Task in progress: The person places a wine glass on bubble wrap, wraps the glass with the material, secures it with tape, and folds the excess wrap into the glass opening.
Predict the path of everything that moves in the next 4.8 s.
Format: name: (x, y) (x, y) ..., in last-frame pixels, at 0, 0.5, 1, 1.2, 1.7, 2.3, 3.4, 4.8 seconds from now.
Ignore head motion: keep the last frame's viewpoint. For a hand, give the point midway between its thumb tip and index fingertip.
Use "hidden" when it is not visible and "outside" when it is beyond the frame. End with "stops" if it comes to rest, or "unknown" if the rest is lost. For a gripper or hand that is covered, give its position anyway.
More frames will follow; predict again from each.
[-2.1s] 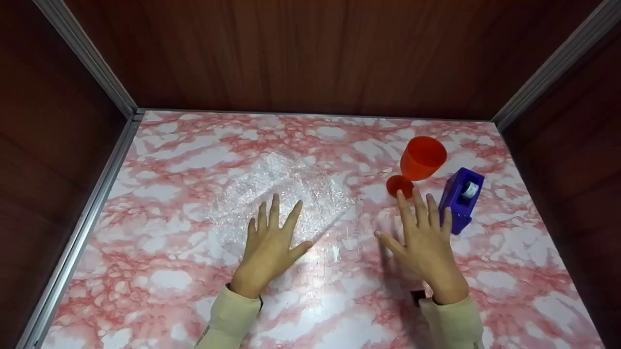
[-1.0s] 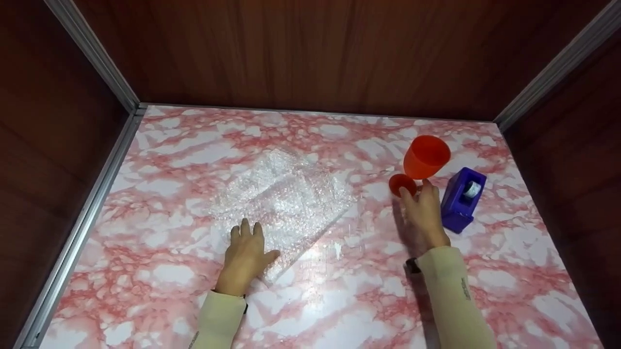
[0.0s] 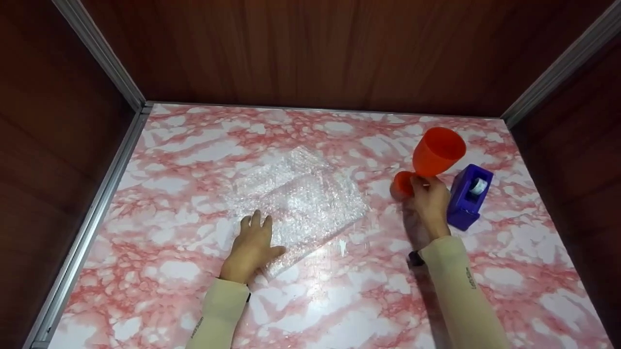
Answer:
orange plastic wine glass: (429, 165) (436, 184) (441, 209) (444, 215) (442, 219) (418, 211) (322, 224) (324, 225)
clear bubble wrap sheet: (299, 207) (314, 209) (329, 214) (336, 218) (354, 225) (361, 229) (367, 229) (367, 229)
left hand: (282, 229) (293, 227) (310, 229) (318, 233) (332, 237) (326, 226) (302, 229) (318, 200)
right hand: (418, 174) (424, 197) (430, 221) (430, 226) (429, 231) (405, 231) (325, 255) (324, 252)

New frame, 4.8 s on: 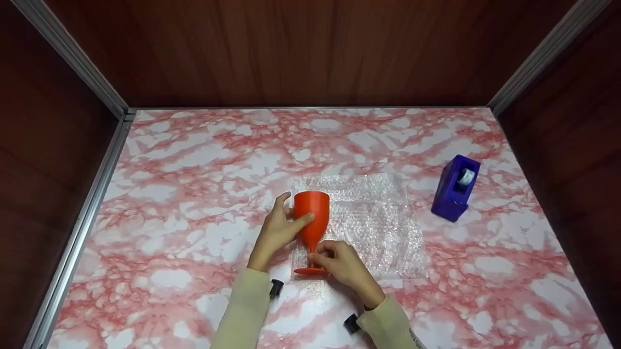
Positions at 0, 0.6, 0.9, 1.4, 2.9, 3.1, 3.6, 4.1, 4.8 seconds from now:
orange plastic wine glass: (311, 226) (313, 226) (311, 225) (312, 225) (314, 225) (316, 224) (321, 225) stops
left hand: (307, 200) (310, 199) (308, 200) (312, 202) (303, 200) (303, 201) (314, 202) (318, 201) (323, 200)
right hand: (315, 252) (326, 226) (323, 223) (329, 220) (334, 218) (334, 218) (335, 217) (338, 217) (341, 218)

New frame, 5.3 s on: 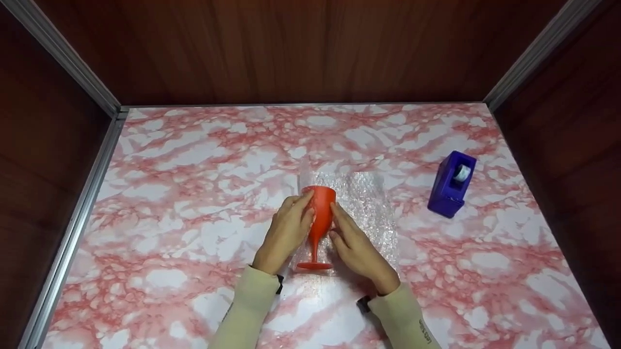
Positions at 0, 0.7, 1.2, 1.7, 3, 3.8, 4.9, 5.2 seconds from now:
clear bubble wrap sheet: (344, 222) (344, 220) (344, 220) (344, 219) (333, 217) stops

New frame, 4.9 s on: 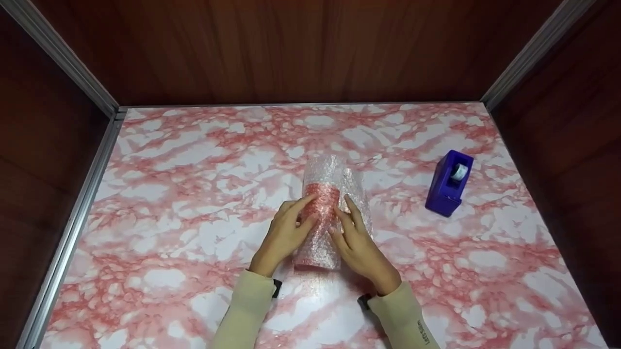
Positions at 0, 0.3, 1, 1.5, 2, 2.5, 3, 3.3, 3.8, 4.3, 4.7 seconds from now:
orange plastic wine glass: (321, 217) (321, 217) (321, 216) (322, 216) (319, 216) (321, 216) (326, 217) (327, 218) (329, 219) (333, 219) (335, 219)
left hand: (321, 202) (322, 201) (317, 199) (319, 198) (312, 197) (316, 198) (323, 200) (326, 201) (332, 203) (338, 203) (342, 203)
right hand: (337, 214) (337, 214) (337, 213) (338, 211) (336, 214) (339, 212) (342, 215) (343, 214) (346, 214) (347, 213) (352, 215)

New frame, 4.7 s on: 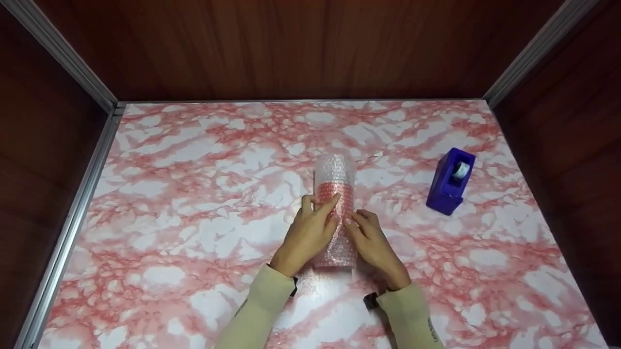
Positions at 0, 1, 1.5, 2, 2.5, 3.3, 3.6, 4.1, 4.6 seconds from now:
clear bubble wrap sheet: (336, 211) (340, 211) (341, 212) (344, 211) (345, 214) (344, 217) stops
left hand: (343, 201) (352, 201) (354, 200) (349, 199) (339, 205) (334, 216) (335, 224) (335, 220) (349, 213)
right hand: (352, 213) (359, 213) (366, 206) (378, 203) (375, 202) (363, 209) (355, 214) (349, 217) (349, 217)

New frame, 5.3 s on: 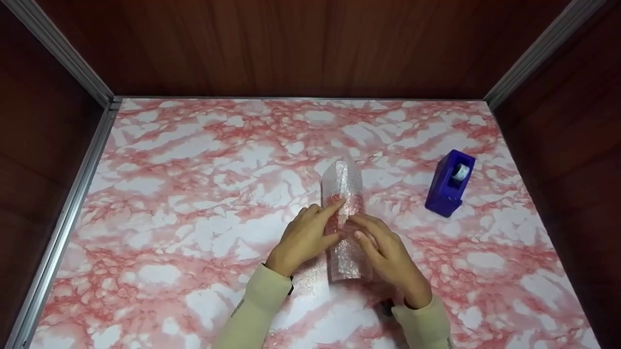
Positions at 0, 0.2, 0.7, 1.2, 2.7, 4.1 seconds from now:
right hand: (357, 223) (362, 222) (413, 203) (468, 195) (462, 187) (460, 188)

